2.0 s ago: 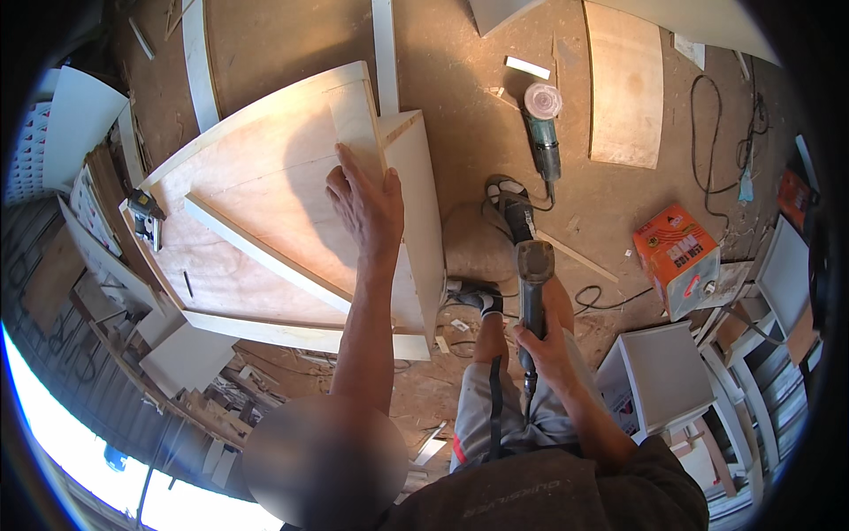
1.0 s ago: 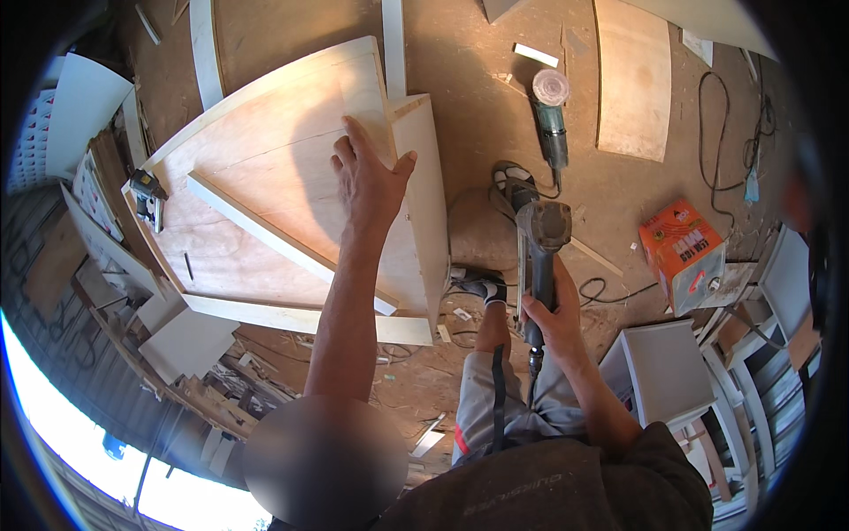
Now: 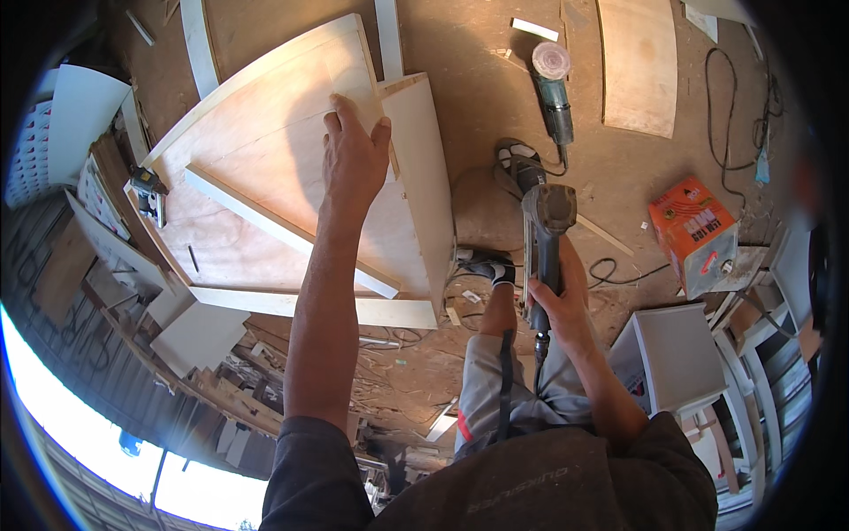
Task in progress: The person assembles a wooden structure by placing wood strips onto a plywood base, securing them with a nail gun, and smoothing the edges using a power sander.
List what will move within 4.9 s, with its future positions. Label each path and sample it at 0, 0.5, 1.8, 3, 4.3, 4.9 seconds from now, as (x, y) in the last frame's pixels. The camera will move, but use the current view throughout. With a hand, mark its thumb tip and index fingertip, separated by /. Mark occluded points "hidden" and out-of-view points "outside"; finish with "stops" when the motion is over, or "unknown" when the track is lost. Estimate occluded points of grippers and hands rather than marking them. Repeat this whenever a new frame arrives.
gray nail gun: (548, 230) (543, 236) (539, 249) (447, 220) (440, 145) (450, 160)
black air hose: (539, 369) (532, 373) (517, 388) (470, 360) (480, 325) (494, 323)
left hand: (394, 126)/(332, 97) (395, 140)/(333, 100) (379, 122)/(344, 95) (383, 116)/(343, 92) (362, 122)/(340, 100) (361, 123)/(332, 100)
right hand: (531, 280)/(541, 252) (527, 287)/(531, 265) (515, 317)/(530, 276) (444, 270)/(456, 225) (430, 200)/(458, 197) (439, 215)/(467, 195)

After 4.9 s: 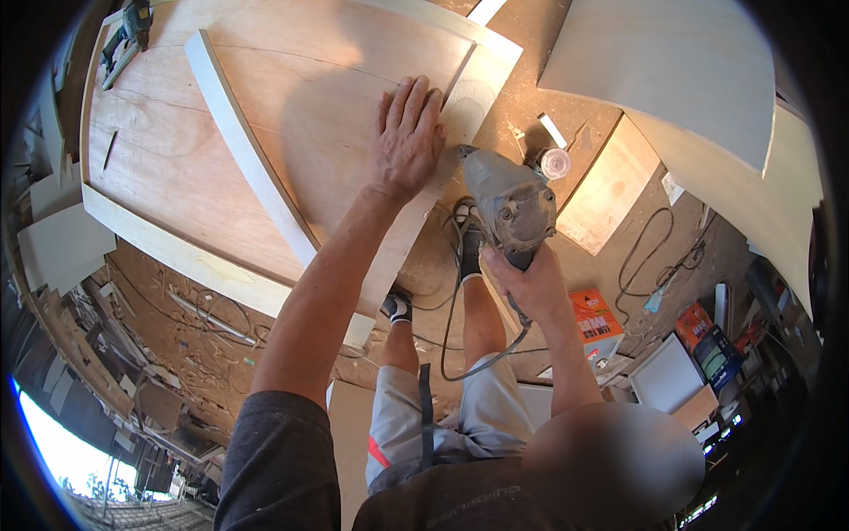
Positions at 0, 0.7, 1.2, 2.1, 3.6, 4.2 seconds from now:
gray nail gun: (511, 212) (521, 169) (519, 163) (537, 213) (539, 252) (529, 258)
black air hose: (494, 360) (502, 345) (515, 335) (518, 358) (506, 360) (492, 374)
short wide wood strip: (471, 104) (476, 100) (479, 94) (452, 105) (431, 121) (432, 141)
large framed plywood panel: (272, 126) (272, 126) (272, 126) (272, 126) (246, 114) (235, 140)
left hand: (439, 127)/(437, 89) (438, 127)/(413, 96) (438, 128)/(415, 97) (430, 123)/(411, 95) (525, 35)/(487, 36) (521, 28)/(487, 45)
right hand: (486, 253)/(498, 245) (495, 212)/(505, 220) (498, 209)/(505, 209) (511, 252)/(509, 249) (522, 275)/(518, 274) (515, 284)/(512, 284)

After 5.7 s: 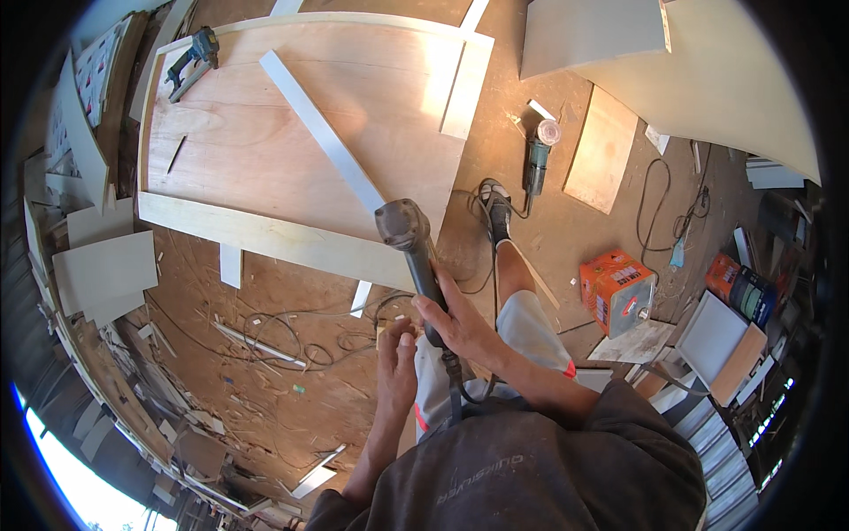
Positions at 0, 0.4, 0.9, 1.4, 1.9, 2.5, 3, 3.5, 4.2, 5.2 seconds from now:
gray nail gun: (411, 246) (324, 348) (300, 342) (329, 299) (315, 273) (253, 320) (206, 231) (221, 208) stops
blue nail gun: (195, 60) (195, 60) (195, 60) (195, 60) (195, 60) (195, 60) (195, 60) (195, 60) (193, 59) (264, 180)
black air hose: (471, 398) (446, 393) (417, 385) (468, 337) (459, 320) (367, 355) (394, 291) (285, 146) (312, 80) (329, 184)
left hand: (405, 331)/(411, 319) (322, 341)/(343, 345) (298, 343)/(321, 341) (341, 303)/(367, 300) (325, 284)/(353, 280) (265, 324)/(289, 315) (202, 248)/(218, 229) (220, 217)/(229, 220) (228, 228)/(232, 226) (223, 235)/(229, 234)
right hand: (421, 300)/(427, 271) (378, 397)/(367, 366) (391, 389)/(391, 365) (444, 346)/(447, 332) (431, 323)/(436, 311) (356, 351)/(366, 354) (371, 267)/(375, 254) (251, 114)/(258, 105) (209, 74)/(203, 63) (324, 206)/(307, 189)

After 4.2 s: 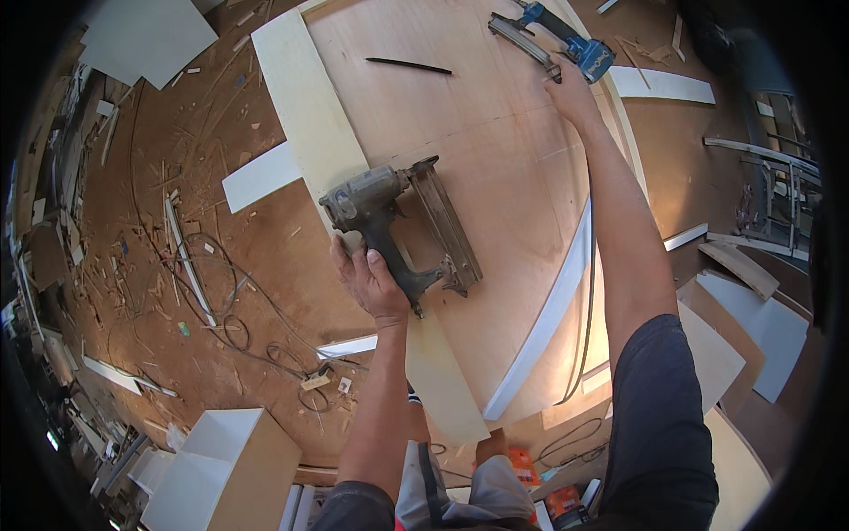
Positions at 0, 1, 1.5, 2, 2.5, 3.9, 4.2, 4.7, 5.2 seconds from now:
blue nail gun: (560, 42) (581, 408) (547, 500) (679, 449) (677, 458) (666, 462) (666, 466) (622, 411) (623, 372)
black air hose: (590, 252) (588, 443) (546, 521) (618, 498) (601, 490) (586, 508) (606, 515) (587, 459) (590, 421)
short wide wood strip: (597, 377) (597, 377) (597, 377) (597, 377) (597, 377) (597, 377) (597, 377) (597, 377) (586, 350)
left hand: (372, 252)/(364, 238) (377, 274)/(365, 258) (518, 479)/(510, 474) (676, 436)/(667, 430) (678, 451)/(673, 445) (658, 457)/(651, 448) (658, 467)/(644, 454) (654, 366)/(650, 358) (650, 333)/(632, 325)
right hand: (544, 76)/(551, 56) (566, 446)/(575, 429) (536, 516)/(555, 500) (618, 504)/(625, 479) (612, 492)/(600, 477) (602, 493)/(582, 500) (627, 490)/(624, 475) (608, 409)/(600, 406) (619, 367)/(609, 359)

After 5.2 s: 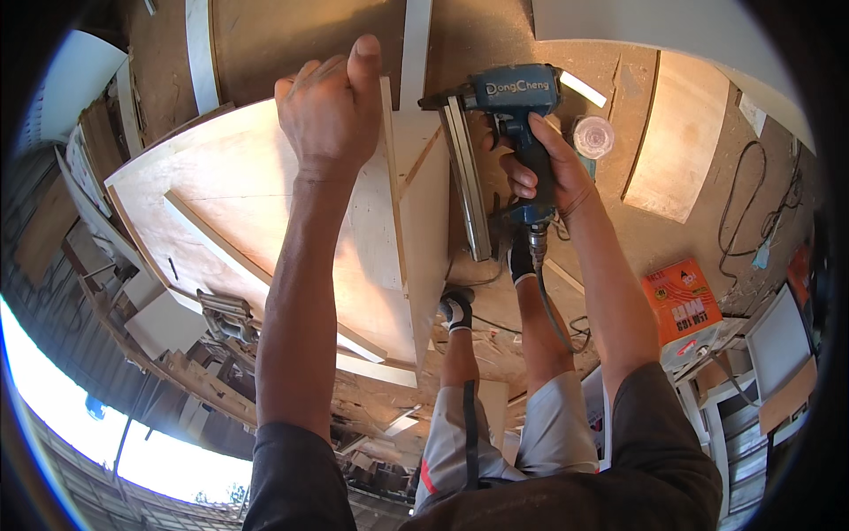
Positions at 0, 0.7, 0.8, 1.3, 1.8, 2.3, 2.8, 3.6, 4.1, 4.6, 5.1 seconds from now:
blue nail gun: (511, 133) (447, 141) (444, 144) (446, 150) (440, 151) (443, 163) (444, 173) (449, 179) (451, 177) (459, 174) (568, 240)
black air hose: (547, 295) (518, 262) (513, 261) (509, 268) (508, 268) (516, 275) (519, 280) (533, 276) (543, 275) (560, 273) (588, 380)
short wide wood strip: (391, 199) (384, 193) (383, 191) (384, 190) (383, 191) (382, 191) (384, 190) (385, 189) (385, 188) (385, 190) (358, 205)
large framed plywood panel: (245, 232) (241, 232) (240, 231) (242, 229) (240, 229) (238, 230) (240, 228) (240, 225) (241, 223) (243, 221) (232, 254)
left hand: (368, 46)/(362, 87) (364, 47)/(362, 91) (362, 47)/(363, 92) (358, 43)/(366, 94) (366, 47)/(358, 91) (367, 46)/(358, 90) (366, 46)/(360, 91) (369, 47)/(359, 89) (376, 52)/(358, 93) (372, 51)/(365, 89) (361, 53)/(353, 61)
right hand: (531, 111)/(492, 127) (476, 120)/(434, 140) (471, 122)/(428, 142) (473, 130)/(433, 148) (464, 130)/(422, 154) (467, 140)/(426, 165) (465, 152)/(430, 179) (474, 154)/(437, 184) (477, 146)/(443, 180) (482, 143)/(450, 177) (585, 228)/(560, 238)

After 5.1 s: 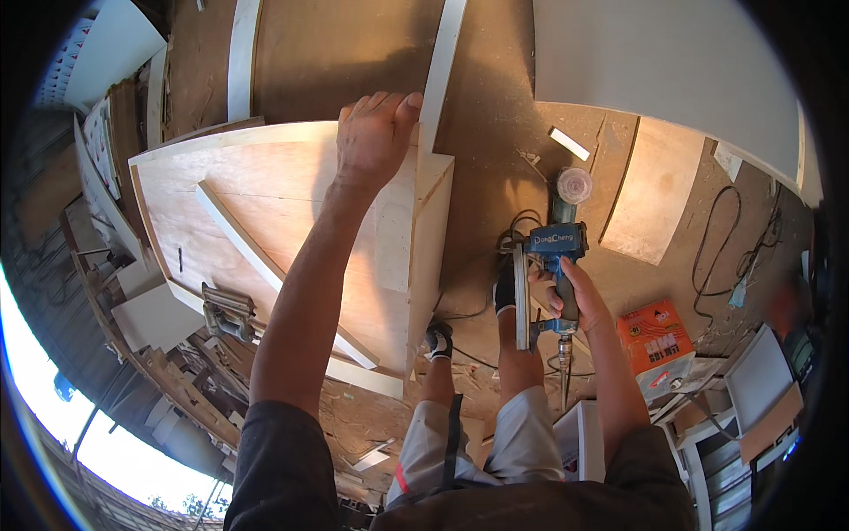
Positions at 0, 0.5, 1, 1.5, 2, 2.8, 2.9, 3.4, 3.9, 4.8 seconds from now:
blue nail gun: (552, 265) (570, 328) (549, 338) (534, 254) (486, 161) (472, 142) (467, 145) (452, 139) (550, 228) (574, 379)
black air hose: (565, 385) (550, 414) (544, 420) (547, 374) (540, 325) (536, 306) (535, 307) (530, 313) (540, 329) (555, 438)
large framed plywood panel: (272, 239) (259, 257) stops
left hand: (419, 101)/(409, 104) (395, 161)/(373, 123) (417, 141)/(396, 109) (407, 151)/(404, 112) (416, 143)/(410, 106) (399, 147)/(411, 103) (397, 148)/(411, 104) (391, 127)/(409, 104) (411, 132)/(406, 112) (367, 266)/(345, 239)
right hand: (567, 256)/(546, 265) (566, 325)/(567, 323) (538, 339)/(544, 333) (520, 298)/(532, 269) (490, 206)/(497, 181) (485, 183)/(494, 165) (481, 190)/(490, 168) (463, 183)/(477, 162) (538, 267)/(550, 256) (559, 393)/(575, 387)

